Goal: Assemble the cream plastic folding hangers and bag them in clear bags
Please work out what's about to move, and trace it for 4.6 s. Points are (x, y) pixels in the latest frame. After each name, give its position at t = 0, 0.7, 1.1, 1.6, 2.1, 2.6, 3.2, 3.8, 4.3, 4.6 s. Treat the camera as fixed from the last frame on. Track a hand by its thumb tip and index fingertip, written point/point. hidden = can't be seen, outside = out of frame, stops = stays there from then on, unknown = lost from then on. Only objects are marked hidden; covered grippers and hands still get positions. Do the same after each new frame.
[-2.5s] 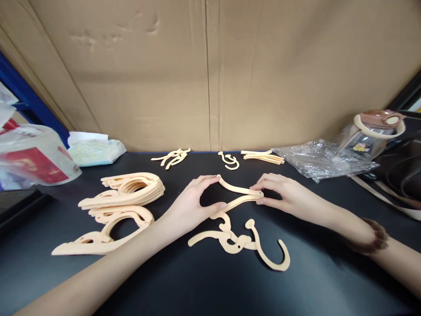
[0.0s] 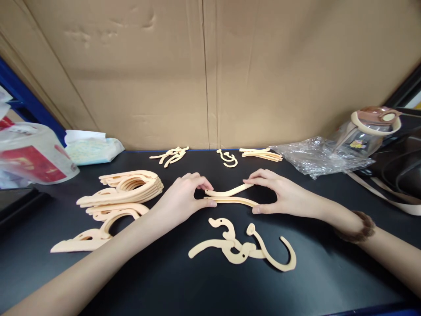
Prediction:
left hand: (218, 202)/(212, 194) (223, 210)/(216, 185) (225, 216)/(215, 182) (216, 204)/(213, 188) (212, 202)/(210, 193) (212, 199)/(212, 197) (212, 194)/(211, 194) (215, 197)/(212, 196) (217, 196)/(212, 198) (226, 202)/(216, 202)
right hand: (252, 212)/(242, 185) (252, 200)/(243, 184) (252, 199)/(246, 186) (251, 206)/(244, 187) (252, 207)/(242, 184) (252, 196)/(245, 194) (253, 198)/(245, 187) (255, 187)/(242, 179) (255, 189)/(241, 183) (246, 204)/(237, 193)

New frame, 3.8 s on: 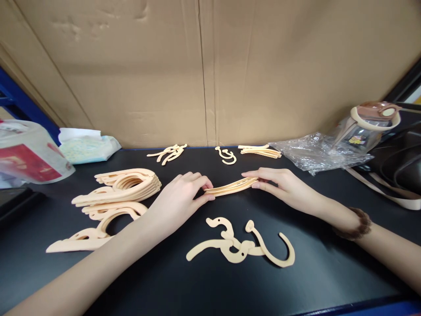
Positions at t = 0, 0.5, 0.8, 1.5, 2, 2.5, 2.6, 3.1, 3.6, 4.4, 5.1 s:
cream curved hanger arm: (230, 186) (229, 188) (233, 194) (270, 172) (271, 181) (243, 198) (241, 197) (239, 200) (232, 191) (231, 187) (229, 183)
cream curved hanger arm: (230, 190) (230, 193) (233, 199) (237, 196) (236, 200) (231, 199) (231, 198) (233, 204) (233, 195) (231, 192) (229, 187)
left hand: (213, 195)/(210, 194) (216, 193)/(210, 196) (224, 199)/(214, 200) (213, 190)/(215, 193) (210, 187)/(216, 186) (208, 187)/(216, 184) (209, 187)/(217, 186) (212, 186)/(217, 189) (213, 192)/(214, 190) (211, 195)/(211, 194) (209, 191)/(210, 191)
right hand: (254, 184)/(240, 176) (254, 186)/(239, 180) (245, 202)/(235, 190) (268, 177)/(258, 162) (269, 183)/(256, 181) (252, 206)/(239, 207) (253, 205)/(239, 208) (250, 205)/(243, 209) (252, 198)/(243, 193) (250, 194)/(251, 192) (250, 188)/(251, 188)

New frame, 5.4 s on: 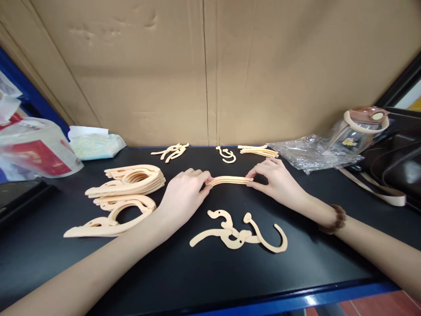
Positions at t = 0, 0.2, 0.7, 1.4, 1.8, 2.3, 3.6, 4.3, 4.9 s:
cream curved hanger arm: (229, 178) (228, 178) (227, 175) (227, 175) (227, 175) (227, 175) (227, 174) (233, 185) (189, 173)
cream hanger hook: (264, 242) (264, 242) (264, 242) (264, 242) (264, 242) (264, 242) (256, 195) (252, 204) (244, 184)
left hand: (209, 183)/(209, 185) (208, 182)/(207, 184) (205, 183)/(209, 179) (193, 183)/(207, 172) (199, 183)/(210, 175) (206, 184)/(211, 180) (209, 184)/(211, 177) (212, 169)/(213, 172) (194, 143)/(192, 166)
right hand: (248, 182)/(249, 181) (249, 183)/(248, 182) (250, 180)/(249, 177) (255, 182)/(250, 172) (253, 182)/(248, 176) (254, 183)/(249, 180) (259, 206)/(256, 214) (266, 204)/(271, 207) (254, 185)/(254, 184)

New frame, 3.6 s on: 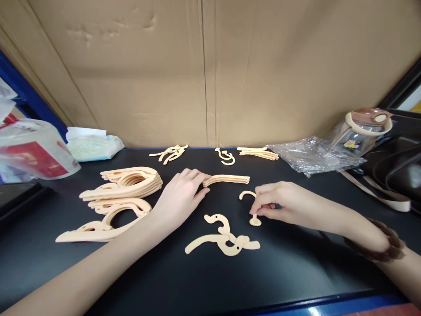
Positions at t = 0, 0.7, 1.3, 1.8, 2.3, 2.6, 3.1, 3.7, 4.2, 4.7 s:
cream curved hanger arm: (226, 177) (231, 189) (184, 177) (197, 208) (197, 207) (201, 208) (202, 207) (204, 208) (199, 207) (198, 205)
cream hanger hook: (255, 199) (251, 208) (243, 188) (256, 165) (246, 185) (244, 188) (241, 190) (240, 191) (240, 194) (239, 195)
left hand: (207, 187)/(209, 180) (209, 172)/(210, 175) (190, 146)/(188, 170) (231, 222)/(230, 226) (237, 222)/(218, 222) (243, 226)/(218, 227) (248, 222)/(216, 224) (243, 217)/(220, 228) (240, 220)/(217, 225) (236, 221)/(216, 225)
right hand: (258, 211)/(255, 219) (265, 208)/(270, 212) (252, 189)/(253, 188) (256, 172)/(254, 176) (242, 198)/(243, 194) (242, 199)/(241, 194) (238, 201)/(239, 196) (238, 201)/(237, 198) (236, 206)/(235, 199) (233, 207)/(236, 201)

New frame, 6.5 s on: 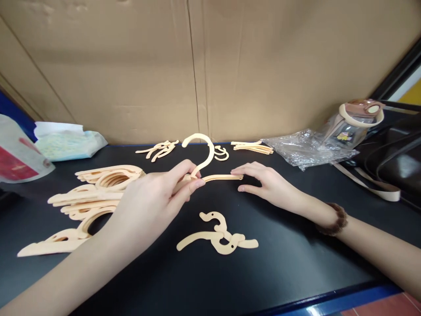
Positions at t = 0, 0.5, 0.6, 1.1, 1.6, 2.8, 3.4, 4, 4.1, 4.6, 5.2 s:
cream curved hanger arm: (179, 185) (170, 206) (167, 215) (177, 227) (181, 229) (183, 227) (182, 229) (178, 230) (179, 231) (180, 231) (185, 233)
cream curved hanger arm: (221, 177) (232, 176) (235, 178) (235, 190) (235, 197) (233, 199) (233, 197) (235, 195) (237, 193) (237, 195) (239, 200)
cream hanger hook: (209, 147) (189, 144) (192, 151) (207, 164) (213, 167) (209, 169) (205, 168) (209, 174) (211, 176) (212, 174) (217, 176)
left hand: (200, 180)/(193, 187) (192, 160)/(203, 160) (195, 166)/(204, 165) (205, 179)/(220, 181) (211, 184)/(222, 192) (212, 190)/(216, 198) (212, 185)/(216, 193) (210, 192)/(220, 191) (212, 194)/(222, 195) (212, 192)/(223, 190) (220, 194)/(227, 204)
right hand: (239, 187)/(232, 176) (252, 171)/(243, 177) (254, 169)/(249, 178) (242, 179)/(253, 191) (243, 182)/(253, 194) (236, 188)/(246, 198) (235, 185)/(245, 197) (240, 184)/(250, 190) (240, 183)/(251, 190) (240, 185)/(252, 191) (240, 188)/(252, 197)

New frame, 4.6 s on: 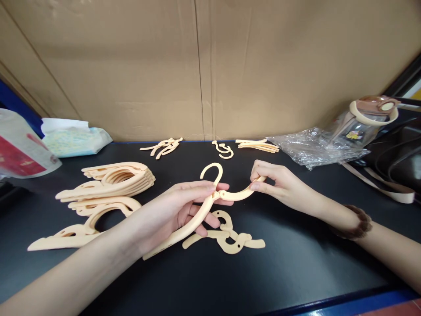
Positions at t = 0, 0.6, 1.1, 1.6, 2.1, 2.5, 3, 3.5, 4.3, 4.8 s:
cream curved hanger arm: (187, 229) (192, 231) (192, 227) (191, 232) (191, 228) (209, 192) (218, 167) (231, 179) (250, 173) (250, 175)
cream curved hanger arm: (243, 194) (246, 199) (243, 195) (245, 199) (243, 196) (247, 170) (257, 157) (276, 177) (322, 197) (321, 199)
cream hanger hook: (218, 172) (224, 174) (217, 165) (224, 172) (220, 170) (222, 136) (242, 115) (272, 126) (292, 146) (294, 146)
cream hanger clip piece: (229, 226) (229, 226) (229, 226) (229, 226) (229, 226) (229, 226) (229, 226) (229, 226) (229, 226) (223, 204)
cream hanger clip piece: (219, 237) (219, 237) (219, 237) (219, 237) (219, 237) (219, 237) (219, 237) (219, 237) (219, 237) (215, 227)
left hand: (219, 190)/(230, 188) (227, 192)/(234, 203) (219, 184)/(228, 187) (227, 194)/(231, 202) (226, 192)/(227, 198) (223, 184)/(222, 170) (208, 172)/(205, 161) (217, 190)/(222, 187) (223, 222)/(223, 211) (219, 193)/(221, 189)
right hand: (247, 183)/(259, 190) (247, 187)/(258, 196) (247, 185)/(262, 191) (246, 185)/(262, 192) (243, 184)/(256, 194) (255, 162)/(266, 176) (266, 150)/(271, 166) (259, 182)/(252, 161) (251, 180)/(244, 171) (251, 178)/(245, 178)

